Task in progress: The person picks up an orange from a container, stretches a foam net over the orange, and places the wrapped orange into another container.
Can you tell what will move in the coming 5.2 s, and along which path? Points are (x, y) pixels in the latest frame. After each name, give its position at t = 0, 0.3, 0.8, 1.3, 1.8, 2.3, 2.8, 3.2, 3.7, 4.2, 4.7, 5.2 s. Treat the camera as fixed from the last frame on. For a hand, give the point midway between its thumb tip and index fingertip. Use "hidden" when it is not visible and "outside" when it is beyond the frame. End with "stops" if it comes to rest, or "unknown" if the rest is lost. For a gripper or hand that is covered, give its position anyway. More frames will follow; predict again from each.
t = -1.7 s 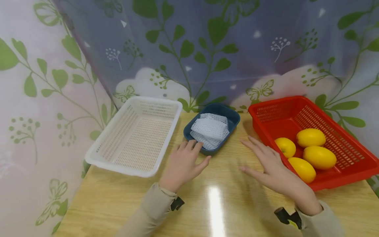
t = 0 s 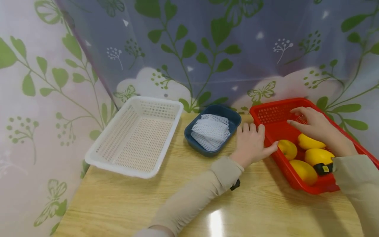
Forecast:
yellow oval orange: (287, 149) (287, 149) (287, 149) (284, 147) (284, 146) (289, 139) (295, 125) (280, 128) (258, 144) (240, 161) (228, 174) (220, 178)
left hand: (264, 138) (268, 146) (271, 149) (272, 150) (272, 149) (266, 142) (255, 148) (242, 164) (230, 174) (227, 178) (222, 175) (223, 176)
right hand: (283, 118) (287, 124) (275, 144) (274, 148) (274, 148) (279, 139) (283, 122) (270, 128) (247, 142) (233, 158) (220, 171) (216, 172)

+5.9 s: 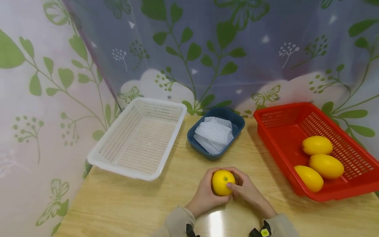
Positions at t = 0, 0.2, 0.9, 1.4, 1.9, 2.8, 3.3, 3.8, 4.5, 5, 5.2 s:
white foam net sleeve: (214, 132) (214, 132) (214, 132) (214, 132) (213, 131) (212, 128) (215, 126) (217, 132) (220, 151) (221, 173) (223, 176)
left hand: (225, 179) (225, 179) (226, 180) (226, 180) (226, 180) (226, 180) (225, 180) (226, 180) (211, 162) (223, 158) (225, 162)
right hand: (222, 174) (226, 170) (231, 152) (224, 137) (215, 135) (219, 131) (224, 129) (231, 137) (235, 145) (233, 153) (229, 156)

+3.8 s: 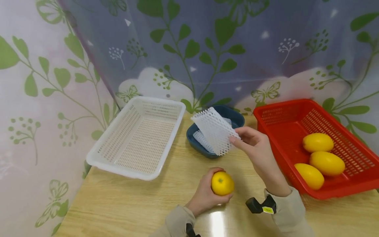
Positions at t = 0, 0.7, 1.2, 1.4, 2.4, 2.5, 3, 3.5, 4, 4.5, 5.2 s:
white foam net sleeve: (215, 131) (218, 151) (220, 173) (221, 176) (233, 183) (233, 183) (221, 181) (222, 178) (227, 176) (225, 182) (223, 184)
left hand: (226, 179) (210, 162) (222, 157) (224, 161) (222, 163) (222, 163) (219, 163) (214, 163) (209, 161) (209, 167) (208, 169)
right hand: (229, 136) (234, 144) (232, 152) (228, 155) (222, 155) (222, 154) (226, 157) (231, 157) (236, 157) (231, 164) (228, 167)

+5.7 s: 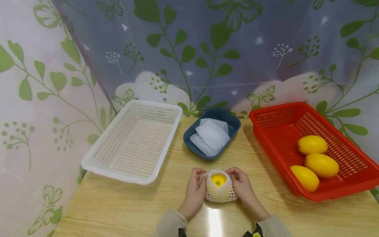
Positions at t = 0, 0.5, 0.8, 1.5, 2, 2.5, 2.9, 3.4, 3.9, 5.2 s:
yellow oval orange: (220, 186) (219, 186) (219, 186) (213, 181) (209, 179) (208, 180) (205, 179) (206, 182) (208, 186) (213, 180)
white foam net sleeve: (220, 187) (219, 187) (220, 187) (214, 183) (210, 181) (209, 181) (206, 181) (208, 184) (209, 188) (214, 180)
left hand: (205, 170) (204, 170) (216, 178) (215, 178) (212, 176) (211, 177) (207, 176) (210, 178) (208, 179) (204, 170)
right hand: (226, 171) (226, 170) (226, 171) (221, 168) (218, 173) (218, 173) (217, 173) (214, 178) (214, 180) (221, 171)

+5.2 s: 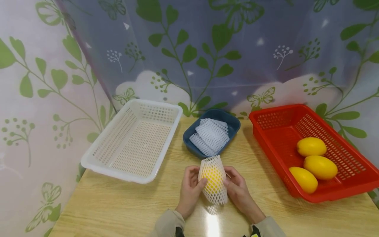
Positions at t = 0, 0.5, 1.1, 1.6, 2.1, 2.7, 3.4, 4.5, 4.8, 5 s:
yellow oval orange: (212, 180) (211, 179) (211, 179) (210, 178) (206, 176) (190, 173) (152, 157) (136, 117) (140, 116) (141, 116)
white foam net sleeve: (213, 180) (212, 180) (212, 180) (211, 179) (207, 178) (196, 178) (168, 169) (139, 122) (143, 119) (143, 119)
left hand: (203, 170) (202, 168) (201, 166) (207, 169) (207, 170) (193, 166) (158, 152) (141, 115) (144, 115) (143, 117)
right hand: (221, 171) (221, 172) (220, 171) (219, 172) (220, 170) (209, 152) (183, 133) (172, 133) stops

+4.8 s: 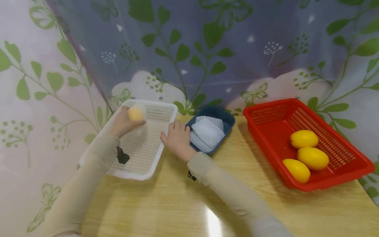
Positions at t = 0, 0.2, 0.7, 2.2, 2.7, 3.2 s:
yellow oval orange: (136, 115) (137, 116) (135, 119) hidden (137, 124) (137, 124)
left hand: (140, 114) (140, 117) (138, 119) (153, 124) (169, 128) (195, 127)
right hand: (169, 131) (169, 131) (169, 132) (173, 130) (193, 132) (230, 125)

